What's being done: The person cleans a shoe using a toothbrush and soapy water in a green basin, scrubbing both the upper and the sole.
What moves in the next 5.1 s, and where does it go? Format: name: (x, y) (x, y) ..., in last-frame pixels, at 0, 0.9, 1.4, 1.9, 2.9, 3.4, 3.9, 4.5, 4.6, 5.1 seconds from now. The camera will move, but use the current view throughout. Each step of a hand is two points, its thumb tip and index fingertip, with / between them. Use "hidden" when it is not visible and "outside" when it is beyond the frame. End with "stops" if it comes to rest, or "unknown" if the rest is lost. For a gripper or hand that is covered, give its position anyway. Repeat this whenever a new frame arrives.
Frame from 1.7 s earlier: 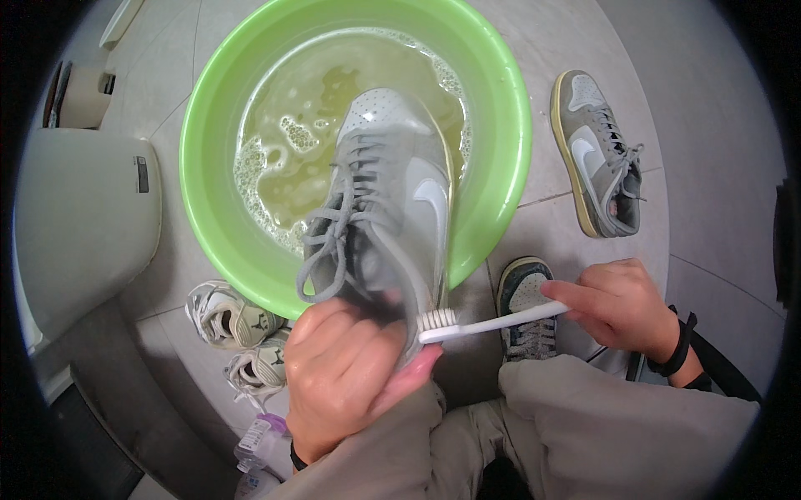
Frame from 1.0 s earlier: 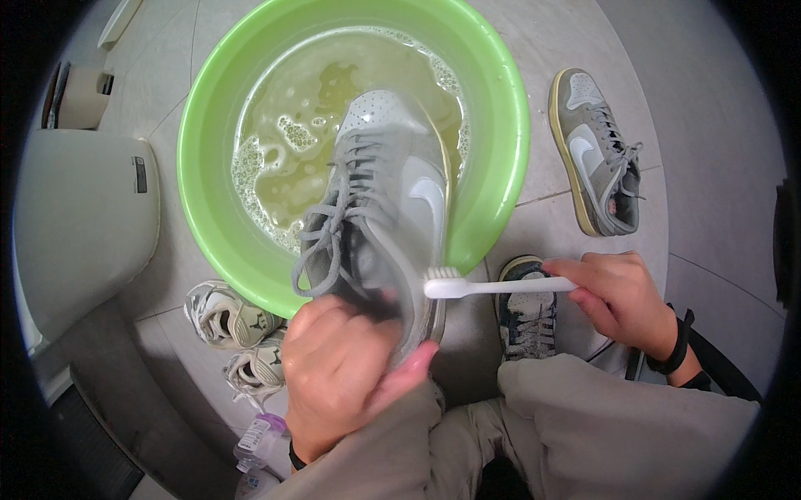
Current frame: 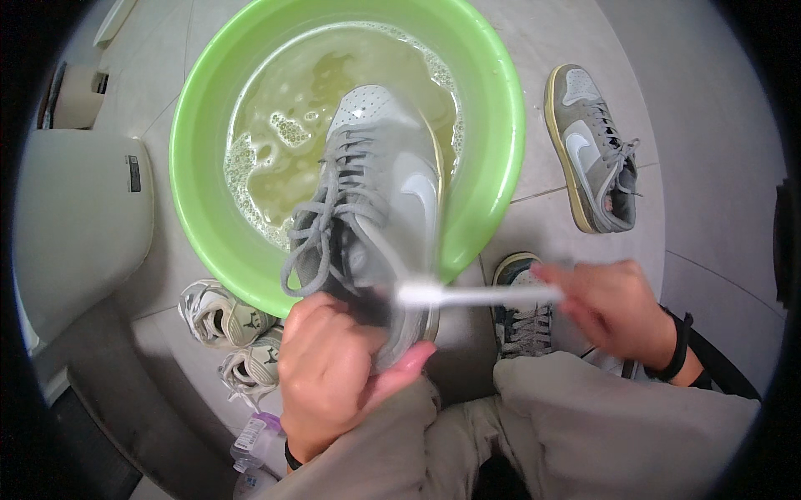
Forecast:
grey sneaker with white swoosh: (373, 220) (370, 223) (373, 221) (370, 224) (363, 235) (360, 237) (360, 240) (365, 236) (367, 236) (372, 235)
white toothbrush with teal grip: (486, 295) (489, 335) (488, 347) (489, 351) (481, 319) (477, 322) (488, 276) (476, 315) (485, 271) (474, 321)
left hand: (433, 354)/(372, 344) (429, 358)/(369, 348) (427, 356)/(373, 349) (425, 362)/(369, 346) (402, 345)/(328, 293) (377, 357)/(305, 291) (365, 366)/(298, 286) (386, 359)/(357, 335) (385, 358)/(358, 338) (384, 361)/(356, 350)
right hand: (563, 316)/(533, 292) (559, 328)/(541, 300) (560, 349)/(533, 317) (560, 344)/(536, 311) (550, 321)/(525, 288) (550, 323)/(523, 296) (557, 292)/(527, 264) (557, 304)/(526, 279) (557, 290)/(526, 262) (554, 304)/(524, 285)

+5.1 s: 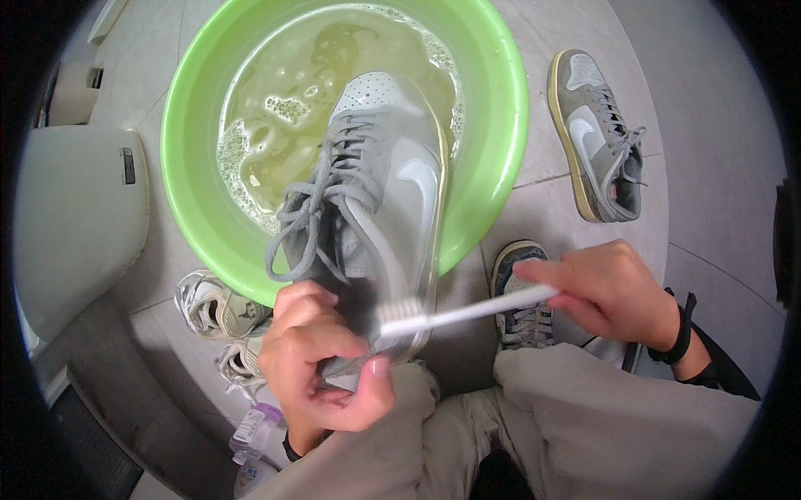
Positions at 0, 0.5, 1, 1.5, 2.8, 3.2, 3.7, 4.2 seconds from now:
grey sneaker with white swoosh: (369, 219) (372, 221) (368, 221) (366, 224) (362, 205) (359, 208) (366, 208) (359, 203)
white toothbrush with teal grip: (476, 310) (462, 312) (471, 308) (472, 301) (449, 277) (460, 247) (445, 269) (448, 257)
left hand: (382, 352)/(353, 341) (383, 343)/(346, 337) (358, 362)/(337, 338) (347, 358)/(332, 338) (311, 295)/(276, 217) (329, 249)/(298, 187) (327, 230)/(305, 178) (328, 225)/(308, 179)
right hand: (559, 293)/(528, 272) (525, 320)/(498, 305) (528, 330)/(501, 304) (534, 321)/(507, 297) (511, 310)/(487, 276) (520, 292)/(500, 260) (512, 290)/(496, 263) (515, 283)/(501, 253)

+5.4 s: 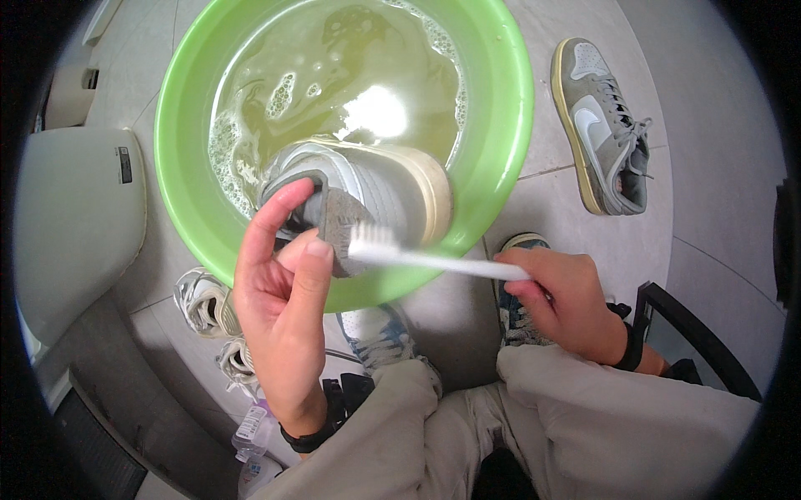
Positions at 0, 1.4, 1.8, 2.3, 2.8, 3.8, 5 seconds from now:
grey sneaker with white swoosh: (357, 197) (324, 151) (323, 140) (323, 140) (328, 150) (325, 143) (323, 141)
white toothbrush with teal grip: (448, 262) (504, 176) (495, 181) (486, 182) (486, 180) (492, 168) (497, 170)
left hand: (324, 235)/(300, 186) (310, 191)/(311, 123) (320, 192)/(326, 111) (330, 211)/(342, 119) (338, 202)/(344, 116) (348, 190)/(340, 121) (351, 190)/(334, 128)
right hand: (504, 290)/(501, 264) (536, 238)/(528, 229) (530, 241)/(520, 234) (519, 241)/(512, 234) (513, 238)/(506, 232) (505, 228)/(498, 223) (502, 227)/(494, 228)

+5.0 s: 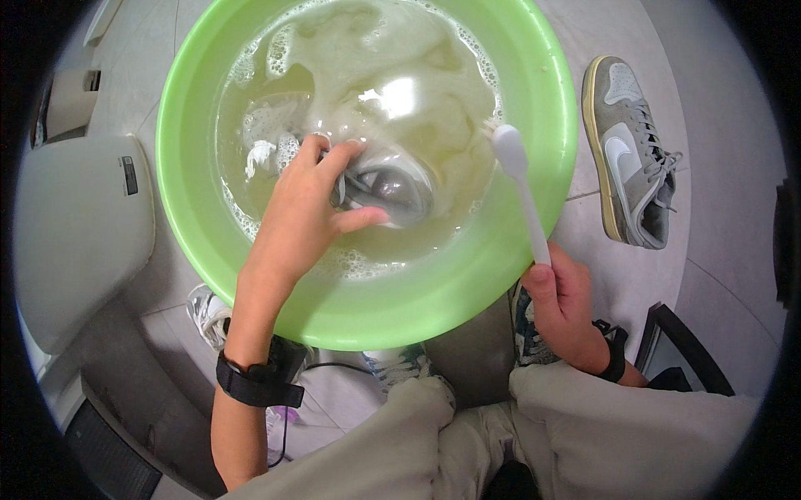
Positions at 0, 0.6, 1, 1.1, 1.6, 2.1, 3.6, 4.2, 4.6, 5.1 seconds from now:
white toothbrush with teal grip: (527, 204) (518, 199) (523, 198) (523, 199) (521, 199) (524, 199) (521, 201) (510, 206) (516, 202) (517, 209)
left hand: (374, 215)/(355, 148) (377, 212)/(359, 147) (379, 210)/(362, 147) (378, 210)/(362, 147) (379, 211)/(361, 146) (378, 210)/(360, 146) (378, 211)/(356, 145) (349, 240)/(334, 156) (358, 307)/(330, 236) (430, 267)/(403, 203)

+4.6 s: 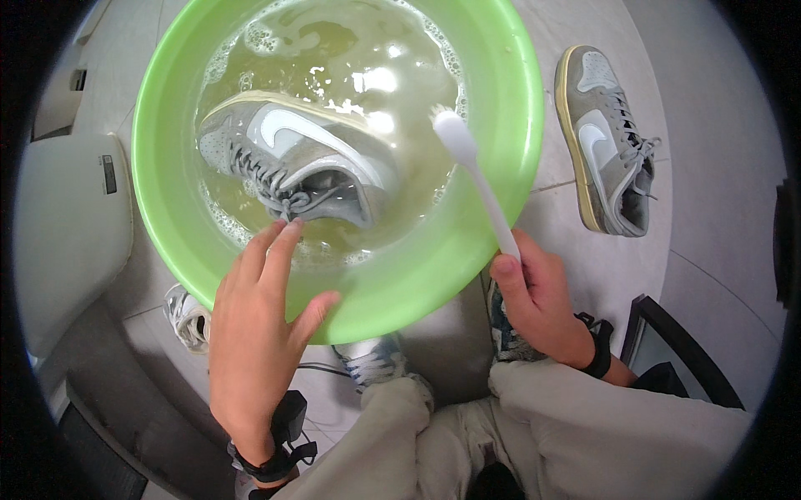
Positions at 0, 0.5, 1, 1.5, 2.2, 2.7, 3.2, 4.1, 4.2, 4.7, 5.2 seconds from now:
grey sneaker with white swoosh: (300, 157) (300, 157) (316, 151) (276, 199) (302, 234) (327, 171) (324, 168) (241, 207) (236, 215) (257, 314) (268, 288)
white toothbrush with teal grip: (486, 191) (487, 198) (443, 216) (418, 148) (322, 111) outside (348, 52) (258, 141) (239, 149) (267, 305) (342, 276)
left hand: (323, 302)/(292, 227) (394, 258)/(365, 192) (348, 198)/(325, 139) (228, 259)/(209, 208) (301, 348)/(288, 276) (282, 184)/(328, 165) (259, 165)/(303, 128) (174, 221)/(227, 157) (173, 254)/(220, 185) (221, 352)/(216, 303) (218, 369)/(216, 328)
right hand: (495, 263)/(483, 245) (496, 262)/(485, 246) (495, 273)/(494, 273) (387, 133)/(379, 162) (320, 179)/(349, 196) (308, 116)/(367, 131) (338, 203)/(422, 112) (351, 296)/(369, 173) (354, 307)/(361, 184) (372, 320)/(324, 252) (429, 302)/(419, 277)

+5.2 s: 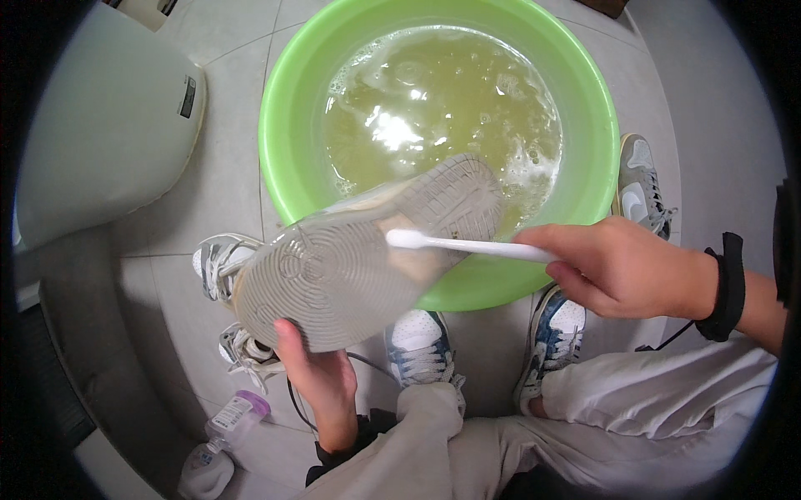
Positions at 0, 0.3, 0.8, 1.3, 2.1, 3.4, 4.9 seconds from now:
grey sneaker with white swoosh: (365, 256) (375, 256) (378, 254) (383, 252) (398, 255) hidden hidden
white toothbrush with teal grip: (482, 247) (487, 210) (470, 253) (469, 231) (463, 282) (410, 201) (351, 201)
left hand: (279, 326)/(278, 285) (253, 320)/(268, 277) (264, 318)/(277, 277) (266, 317)/(275, 269) (264, 309)/(281, 257) unknown
right hand: (556, 274)/(548, 257) (565, 245)/(538, 220) (561, 256)/(525, 226) (566, 244)/(521, 208) (555, 281)/(541, 256) (412, 265)/(406, 272) (413, 235)/(412, 224)

